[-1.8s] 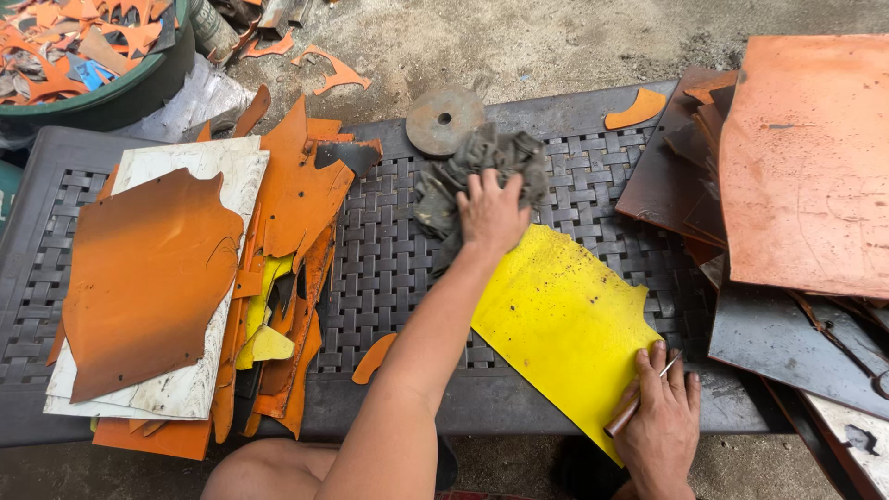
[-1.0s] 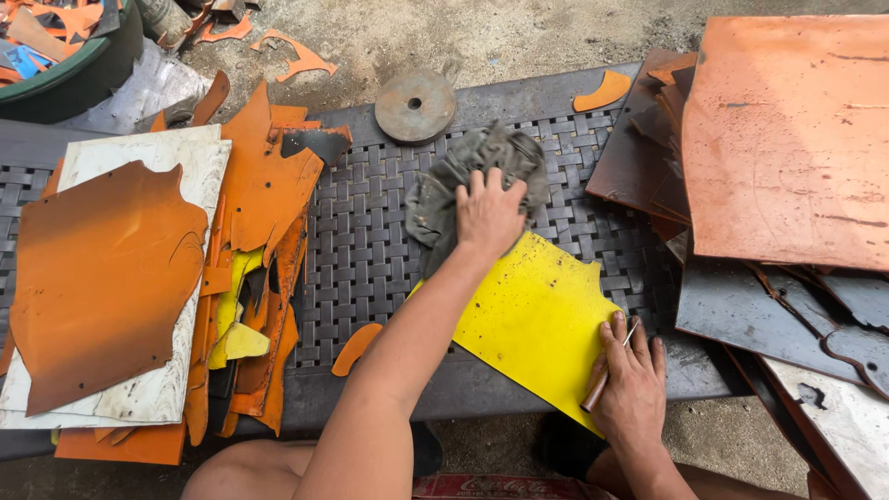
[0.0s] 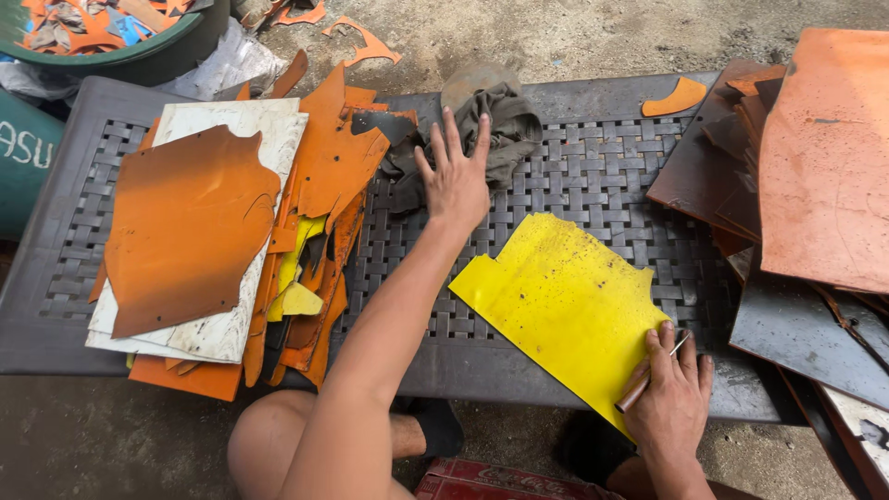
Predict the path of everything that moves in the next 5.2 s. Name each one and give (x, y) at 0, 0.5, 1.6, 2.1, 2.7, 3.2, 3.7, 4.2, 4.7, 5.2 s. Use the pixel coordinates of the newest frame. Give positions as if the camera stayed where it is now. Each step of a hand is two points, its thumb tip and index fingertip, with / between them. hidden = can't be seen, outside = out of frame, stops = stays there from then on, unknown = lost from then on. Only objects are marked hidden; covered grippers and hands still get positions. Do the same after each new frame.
gray cloth rag: (475, 146) (452, 164) stops
yellow plastic sheet: (569, 312) (545, 322) (578, 344) (593, 341) stops
small curved orange template: (396, 316) (396, 316) (412, 323) (479, 330) (483, 315) stops
awl with brown handle: (649, 376) (589, 435) (558, 347) (552, 346) (518, 341) stops
left hand: (469, 178)/(482, 112) (502, 424)/(471, 368) (411, 335)/(398, 325) (470, 330)/(489, 329) (482, 326)/(475, 304) (476, 332)/(473, 302) (477, 331)/(474, 303) (477, 333)/(473, 304) (457, 328)/(473, 303) (457, 327)/(474, 304)
right hand: (646, 361)/(653, 332) (571, 411)/(586, 403) (533, 332)/(553, 300) (524, 335)/(541, 305) (483, 355)/(491, 310) (486, 345)/(484, 311) stops

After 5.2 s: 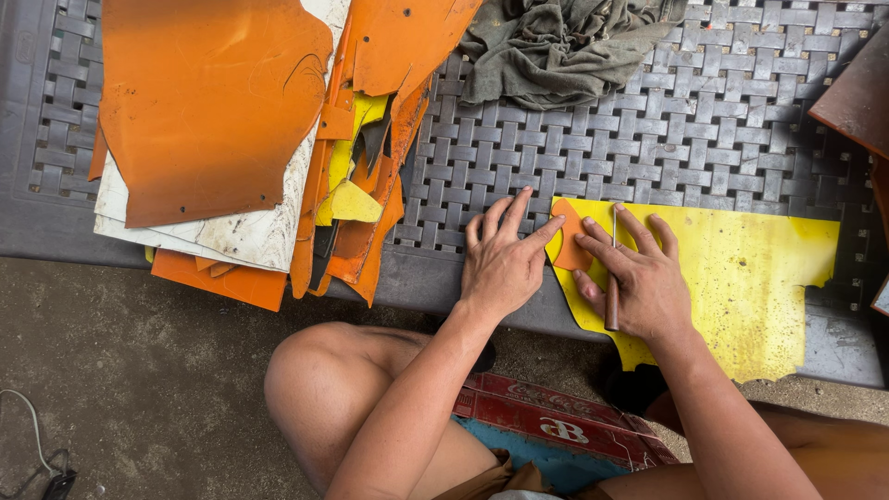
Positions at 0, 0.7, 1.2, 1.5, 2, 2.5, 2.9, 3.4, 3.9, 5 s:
awl with brown handle: (613, 275) (610, 272) (656, 200) (647, 193) (640, 207) (616, 317) (634, 316) (616, 317) (615, 316) (564, 190)
left hand: (537, 249)/(562, 225) (560, 256)/(574, 226) (553, 253)/(571, 225) (561, 257)/(554, 246) (559, 263)/(550, 269) (560, 254)/(554, 247) (570, 242)/(570, 241) (583, 233)/(579, 238) (587, 240)/(583, 243) (600, 267)/(598, 267)
right hand: (576, 275)/(579, 234) (576, 274)/(577, 237) (630, 173)/(603, 186) (611, 177)/(592, 195) (605, 187)/(593, 210) (603, 276)/(596, 294) (606, 290)/(586, 283) (585, 292)/(578, 287) (583, 288)/(576, 283) (529, 216)/(546, 230)

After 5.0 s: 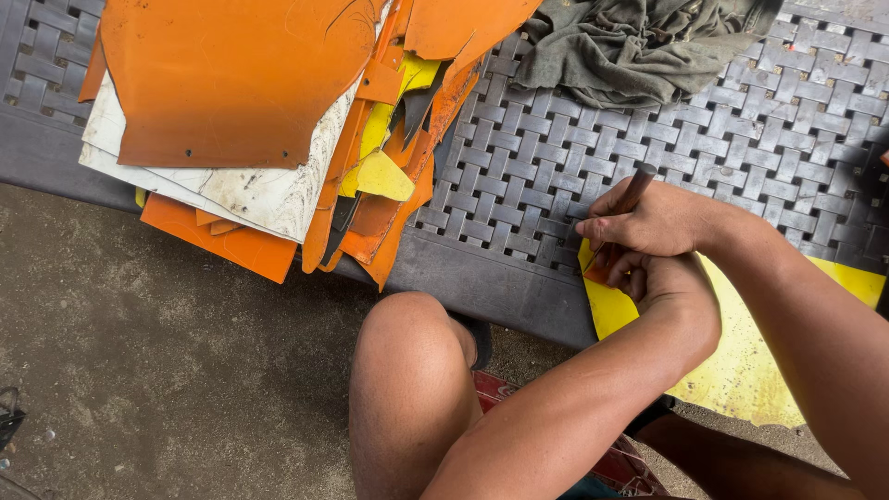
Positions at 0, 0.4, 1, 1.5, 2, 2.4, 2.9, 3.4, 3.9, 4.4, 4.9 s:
small curved orange template: (603, 261) (605, 263) (604, 263) (607, 255) (605, 256) (606, 255) (610, 234) (617, 312) (655, 277) (651, 265) (649, 263)
awl with brown handle: (624, 208) (624, 209) (593, 201) (614, 161) (614, 156) (627, 153) (797, 209) (797, 366) (684, 347) (678, 332) (678, 330)
left hand: (636, 293)/(634, 292) (636, 297)/(635, 295) (640, 299)/(636, 294) (629, 282)/(621, 272) (628, 293)/(623, 286) (632, 289)/(619, 273) (626, 307)/(612, 276) (580, 301)/(619, 277) (637, 311)/(634, 262) (630, 291)/(646, 257) (628, 293)/(643, 258)
right hand: (580, 230)/(593, 247) (575, 231)/(593, 250) (557, 206)/(574, 208) (585, 172)/(591, 189) (580, 172)/(591, 192) (595, 163)/(598, 180) (740, 181)/(733, 186) (761, 326)/(745, 309) (635, 351)/(665, 298) (638, 323)/(655, 286) (639, 319)/(655, 285)

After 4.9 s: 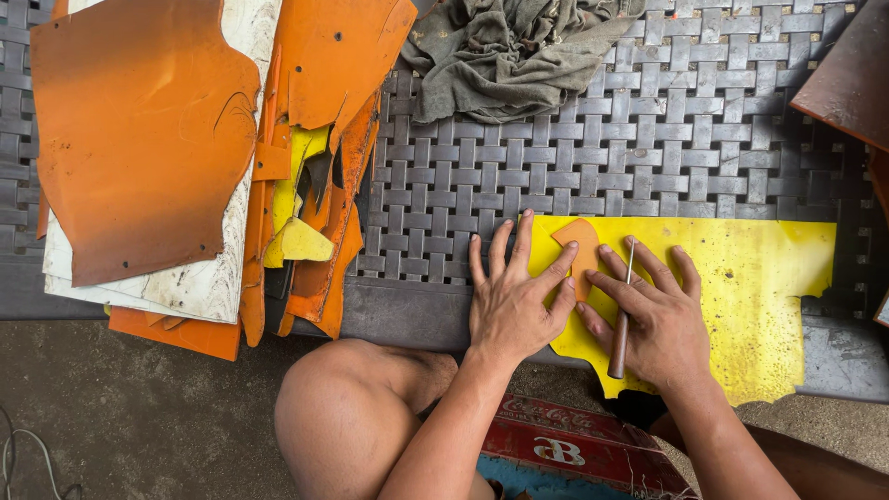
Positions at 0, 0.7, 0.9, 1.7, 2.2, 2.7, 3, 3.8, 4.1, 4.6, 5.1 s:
awl with brown handle: (622, 314) (619, 313) (619, 314) (621, 315) (621, 314) (621, 315) (623, 315) (667, 295) (679, 177) (666, 185) (635, 335)
left hand: (569, 286)/(575, 248) (567, 286)/(574, 249) (566, 286)/(573, 249) (547, 281)/(574, 246) (548, 281)/(574, 248) (576, 286)/(572, 246) (578, 287)/(574, 245) (566, 279)/(585, 251) stops
right hand: (583, 311)/(590, 274) (581, 311)/(588, 273) (581, 311)/(588, 273) (580, 310)/(588, 275) (577, 310)/(588, 275) (579, 313)/(587, 274) (581, 311)/(589, 273) (630, 271)/(627, 252) (647, 156)/(626, 190) (627, 170)/(617, 200) (615, 296)/(618, 328)

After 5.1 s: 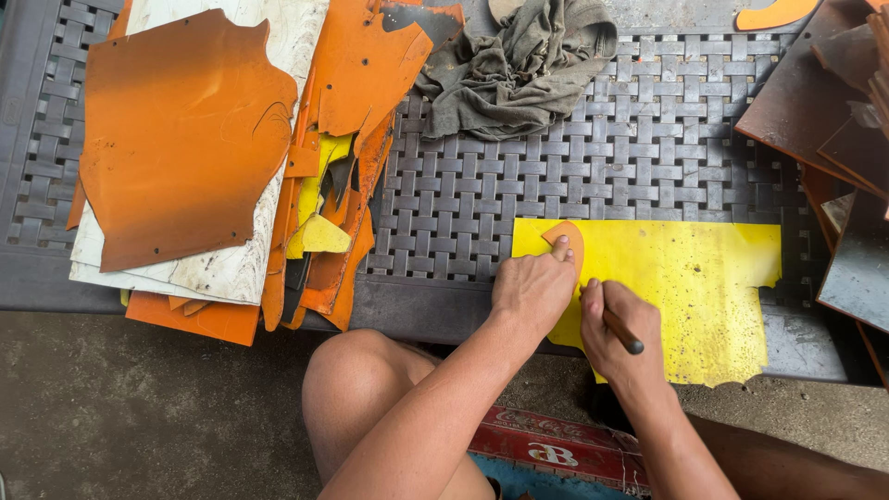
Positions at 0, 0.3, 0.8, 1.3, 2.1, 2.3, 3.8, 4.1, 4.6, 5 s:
small curved orange template: (572, 249) (567, 231) hidden hidden (556, 236) (569, 261) (564, 251) (562, 252) (564, 248) (551, 271)
awl with brown handle: (611, 319) (624, 346) (572, 358) (573, 358) (761, 277) (583, 201) (581, 176) (582, 174) (572, 164) (709, 291)
left hand: (550, 272)/(564, 237) (559, 270)/(556, 261) (581, 253)/(579, 258) (584, 258)/(583, 261) (588, 270)/(587, 270) (595, 283)/(587, 263) (594, 298)/(588, 279) (587, 294)/(582, 258) (590, 282)/(584, 264) (564, 314)/(553, 295)
right hand: (592, 285)/(596, 316) (601, 320)/(587, 314) (550, 332)/(561, 304) (550, 332)/(558, 310) (706, 223)/(672, 227) (552, 208)/(549, 223) (556, 183)/(557, 203) (555, 181)/(553, 197) (556, 178)/(578, 190) (660, 282)/(659, 266)

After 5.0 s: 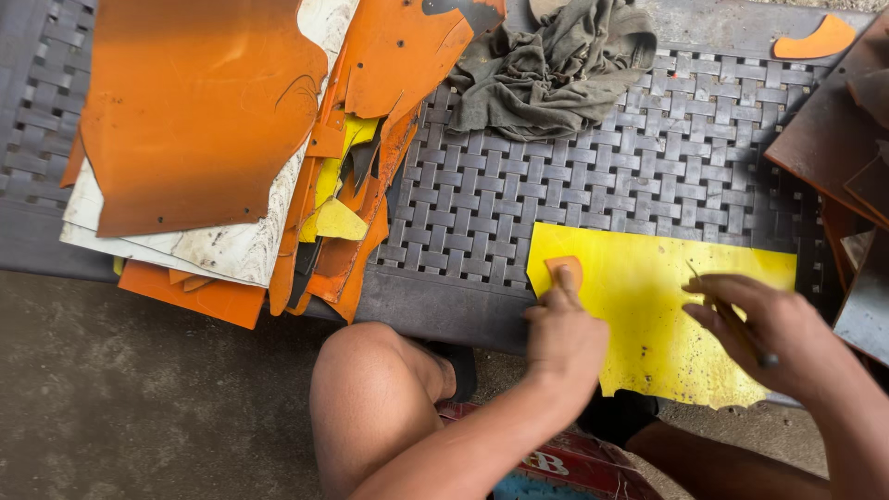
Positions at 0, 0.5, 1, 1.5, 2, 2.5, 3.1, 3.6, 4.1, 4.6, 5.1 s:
small curved orange template: (565, 278) (575, 296) (626, 277) (623, 266) (620, 264) (619, 264) (617, 269) (615, 269) (617, 268) (627, 274) (630, 277)
awl with brown handle: (732, 318) (747, 362) (653, 319) (647, 311) (644, 311) (644, 311) (645, 312) (645, 312) (644, 312) (703, 299) (701, 254)
left hand: (574, 323)/(564, 302) (540, 286)/(566, 257) (615, 298)/(621, 257) (614, 291)/(614, 257) (613, 289)/(612, 257) (610, 289)/(609, 259) (580, 280)/(609, 259) (583, 280)/(609, 259) (598, 281)/(610, 259) (608, 282)/(604, 270) (604, 290)/(603, 265)
right hand: (683, 303)/(681, 286) (710, 343)/(714, 324) (618, 320)/(629, 280) (618, 308)/(625, 271) (615, 305)/(623, 271) (616, 306)/(620, 272) (611, 309)/(618, 276) (611, 308)/(619, 278) (614, 308)/(619, 276) (673, 269)/(659, 263) (677, 227)/(652, 245)

